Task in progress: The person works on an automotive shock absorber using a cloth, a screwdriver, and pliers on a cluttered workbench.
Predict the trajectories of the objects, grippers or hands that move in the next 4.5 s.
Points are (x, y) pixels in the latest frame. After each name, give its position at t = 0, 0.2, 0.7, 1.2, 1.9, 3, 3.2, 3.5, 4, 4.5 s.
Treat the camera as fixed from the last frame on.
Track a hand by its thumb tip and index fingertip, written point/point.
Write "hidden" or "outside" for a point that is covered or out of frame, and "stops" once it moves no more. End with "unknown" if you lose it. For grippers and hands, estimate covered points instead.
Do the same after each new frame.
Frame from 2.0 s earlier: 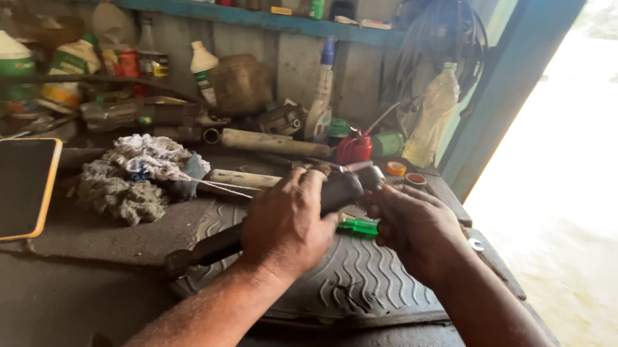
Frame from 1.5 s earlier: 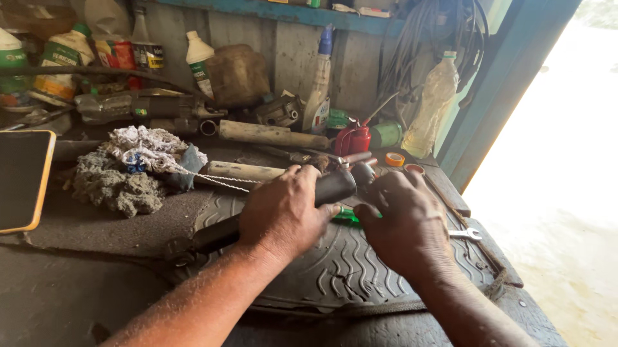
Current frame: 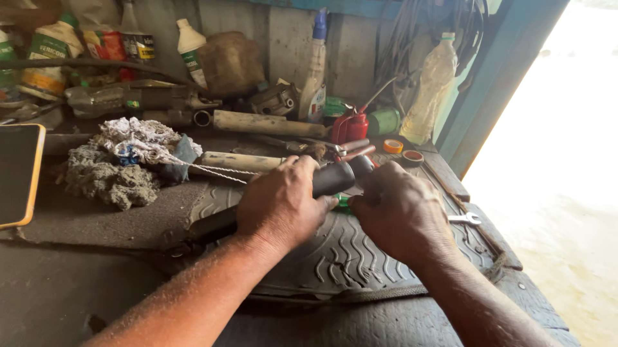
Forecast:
right hand: (360, 196)/(370, 183) (366, 192)/(367, 176) (367, 168)/(383, 150) (376, 174)/(381, 167) (366, 179)/(376, 180) (379, 175)/(373, 190) (369, 183)/(369, 196) (355, 194)/(375, 195) (372, 185)/(369, 196) (378, 176)/(367, 186)

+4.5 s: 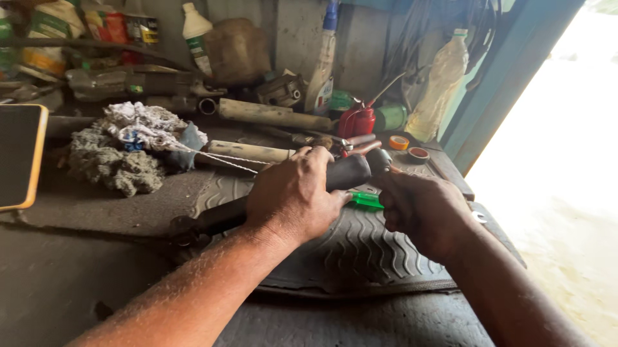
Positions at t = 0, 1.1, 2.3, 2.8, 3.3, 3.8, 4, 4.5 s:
black shock absorber: (335, 174) (335, 180) (339, 174) (337, 180) (335, 180) (337, 182) (340, 187) (335, 191)
left hand: (349, 197)/(327, 165) (349, 201)/(325, 172) (354, 196)/(332, 164) (350, 202)/(325, 173) (349, 202)/(326, 172) (352, 206)/(330, 177) (350, 209)/(329, 182) (347, 217)/(316, 189)
right hand: (392, 172)/(380, 182) (384, 187)/(393, 194) (390, 177)/(386, 188) (376, 177)/(393, 182) (378, 176)/(394, 187) (380, 183)/(396, 195) (380, 187)/(393, 201) (375, 190)/(386, 195)

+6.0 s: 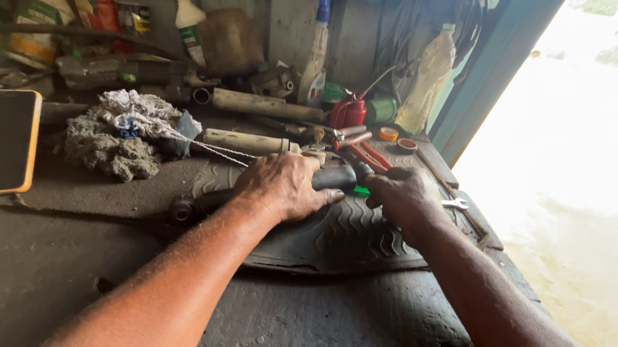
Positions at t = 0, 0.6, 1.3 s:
right hand: (370, 179)/(371, 191) (372, 179)/(382, 189) (373, 181)/(385, 190)

